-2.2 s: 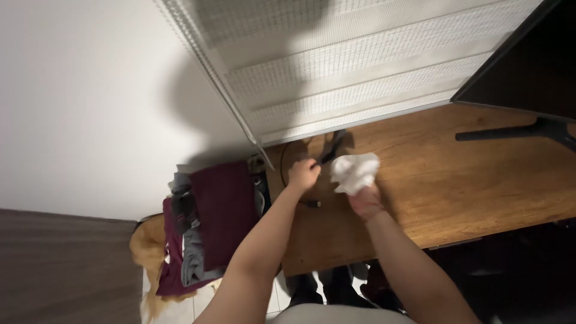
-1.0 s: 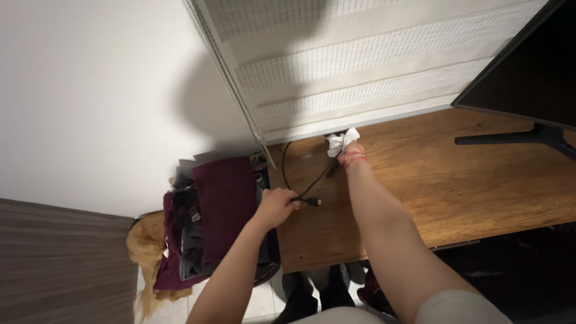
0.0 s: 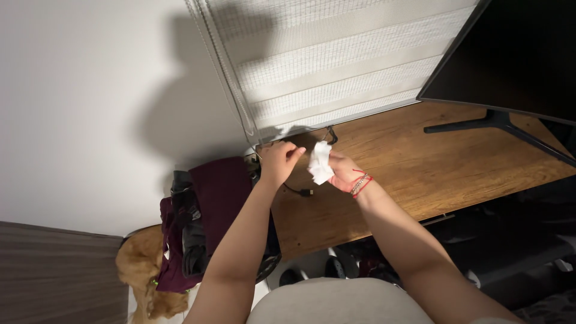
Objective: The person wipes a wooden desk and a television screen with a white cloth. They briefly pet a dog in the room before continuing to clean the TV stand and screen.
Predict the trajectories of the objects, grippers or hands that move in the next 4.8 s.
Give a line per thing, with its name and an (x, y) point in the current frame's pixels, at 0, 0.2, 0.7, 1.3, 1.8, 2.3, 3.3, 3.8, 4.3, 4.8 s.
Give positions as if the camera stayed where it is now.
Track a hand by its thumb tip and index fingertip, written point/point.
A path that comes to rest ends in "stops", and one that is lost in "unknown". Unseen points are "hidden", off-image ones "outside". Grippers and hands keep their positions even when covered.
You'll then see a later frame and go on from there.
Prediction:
white cleaning cloth: (320, 163) (316, 167) (323, 159) (322, 178) (339, 158) (326, 158) (365, 153) (307, 186) (295, 150) (364, 139)
black HDMI cable: (298, 192) (298, 192) (298, 192) (298, 192) (298, 192) (298, 192) (295, 197) (280, 145) (255, 139) (259, 156)
black cable with stick adapter: (330, 138) (330, 139) (331, 136) (324, 149) (316, 158) (319, 146) (319, 155) (319, 155) (304, 133) (339, 134)
left hand: (304, 150)/(294, 154) (301, 148)/(305, 144) (313, 161)/(314, 157) (313, 166)/(319, 161) (317, 162)/(308, 155) (315, 163)/(313, 158) (284, 197)/(292, 192) (277, 150)/(281, 142) (247, 149)/(249, 140) (248, 165)/(255, 157)
right hand: (321, 157)/(313, 153) (317, 166)/(310, 162) (325, 155)/(315, 157) (320, 170)/(312, 173) (333, 167)/(334, 155) (322, 158)/(319, 152) (364, 165)/(367, 150) (293, 220)/(291, 188) (280, 170)/(282, 144) (326, 138)/(349, 123)

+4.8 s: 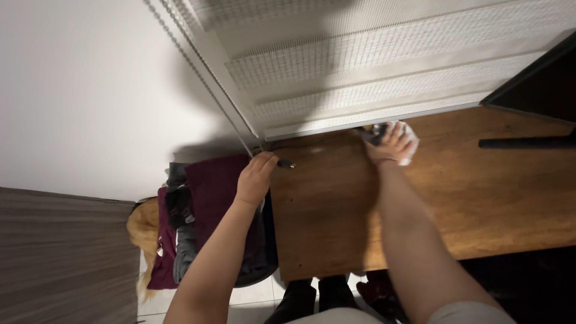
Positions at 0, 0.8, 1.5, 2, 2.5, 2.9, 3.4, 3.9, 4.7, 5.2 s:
white cleaning cloth: (400, 142) (409, 175) (422, 206) (315, 223) (400, 217) (395, 207) (373, 209) (363, 180) (377, 182) (374, 177)
black HDMI cable: (281, 163) (285, 186) (278, 188) (270, 187) stops
black cable with stick adapter: (371, 134) (330, 135) hidden hidden hidden hidden hidden hidden hidden hidden
left hand: (268, 165)/(276, 157) (275, 184)/(288, 171) (274, 192)/(279, 179) (274, 213)/(277, 196) (304, 212)/(308, 194) (314, 202)/(319, 187) (369, 200)/(370, 189) (362, 172)/(370, 165) (356, 172)/(369, 145) (352, 171)/(368, 142)
right hand: (356, 137)/(384, 121) (372, 173)/(398, 157) (379, 203)/(407, 184) (307, 257)/(303, 226) (361, 230)/(373, 206) (368, 219)/(386, 193) (380, 213)/(378, 193) (379, 185)/(370, 178) (425, 185)/(411, 178) (418, 192)/(398, 182)

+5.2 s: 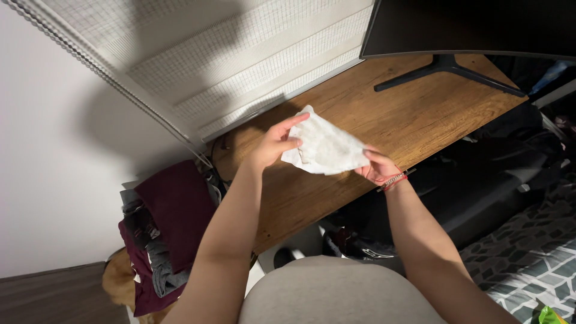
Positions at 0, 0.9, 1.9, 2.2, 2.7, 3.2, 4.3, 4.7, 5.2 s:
white cleaning cloth: (324, 146) (342, 143) (349, 157) (319, 166) (322, 160) (324, 160) (295, 151) (334, 106) (279, 129)
left hand: (302, 145)/(309, 117) (309, 152)/(318, 114) (296, 156)/(295, 147) (300, 164)/(302, 158) (309, 186)/(314, 175) (308, 189)/(314, 178) (256, 165)/(258, 157) (252, 168)/(252, 159) (246, 174)/(244, 165)
right hand: (364, 148)/(348, 145) (386, 139)/(380, 138) (319, 169)/(334, 145) (325, 165)/(334, 148) (332, 174)/(335, 168) (340, 146)/(340, 146) (279, 163)/(283, 157) (305, 120)/(315, 98) (267, 149)/(264, 126)

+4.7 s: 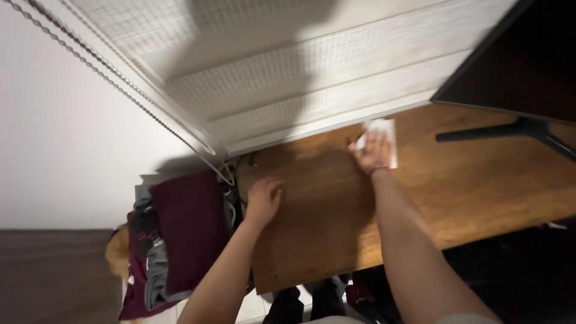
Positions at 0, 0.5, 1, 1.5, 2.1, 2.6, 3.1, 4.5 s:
white cleaning cloth: (378, 143) (313, 155) (313, 167) (277, 168) (280, 201) (370, 213) (322, 239) (341, 202)
black HDMI cable: (241, 198) (246, 196) (249, 194) (240, 196) (247, 200) (261, 204) (244, 198) (244, 198)
left hand: (279, 192)/(281, 181) (270, 196)/(270, 185) (268, 215)/(271, 205) (259, 210)/(259, 202) (261, 216)/(266, 210) (264, 216)/(271, 199) (256, 256)/(256, 241) (327, 200)/(330, 184)
right hand: (344, 151)/(358, 130) (297, 173)/(299, 148) (290, 184)/(302, 157) (257, 185)/(257, 160) (269, 226)/(266, 201) (334, 225)/(355, 198) (301, 267)/(308, 243) (306, 223)/(324, 191)

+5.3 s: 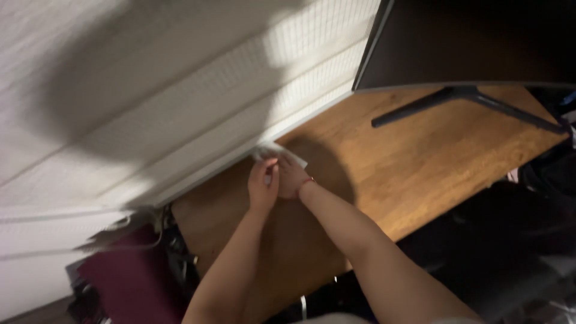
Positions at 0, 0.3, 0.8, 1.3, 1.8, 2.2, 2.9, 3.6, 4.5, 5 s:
white cleaning cloth: (280, 157) (335, 125) (312, 140) (332, 127) (416, 141) (357, 180) (369, 207) (418, 165) (403, 135) (449, 151)
left hand: (275, 167)/(274, 161) (282, 165)/(280, 157) (292, 160)/(291, 150) (291, 157)/(290, 148) (329, 203)/(318, 161) (327, 194)/(318, 157) (335, 176)/(316, 158) (358, 187)/(356, 158) (353, 196)/(357, 161) (350, 202)/(348, 163)
right hand: (272, 179)/(264, 158) (305, 142)/(318, 128) (290, 163)/(290, 134) (300, 141)/(320, 128) (381, 159)/(392, 134) (335, 204)/(341, 175) (333, 225)/(355, 199) (384, 170)/(406, 155) (373, 141)/(393, 121) (419, 148)/(444, 136)

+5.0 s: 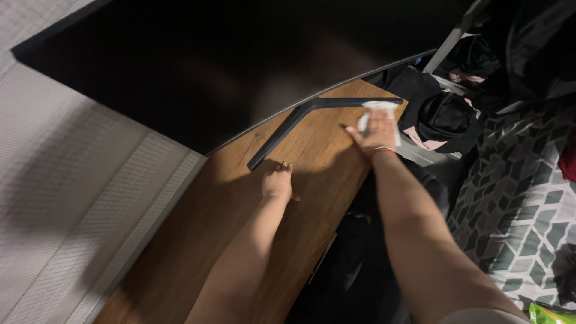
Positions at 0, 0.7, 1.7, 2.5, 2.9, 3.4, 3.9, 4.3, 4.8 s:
white cleaning cloth: (380, 121) (365, 104) (349, 148) (373, 117) (386, 109) (328, 180) (320, 180) (309, 178) (307, 172)
left hand: (298, 201)/(287, 162) (302, 173)/(288, 148) (258, 174)/(248, 159) (298, 177)/(291, 149) (311, 200)/(291, 161) (306, 172)/(290, 149) (307, 183)/(309, 171) (292, 175)/(291, 159) (283, 155)/(284, 143)
right hand: (349, 128)/(373, 107) (325, 121)/(356, 91) (311, 172)/(323, 152) (340, 130)/(363, 108) (350, 115)/(385, 100) (314, 182)/(328, 172) (356, 166)/(318, 159) (324, 181)/(315, 171) (316, 166)/(318, 152)

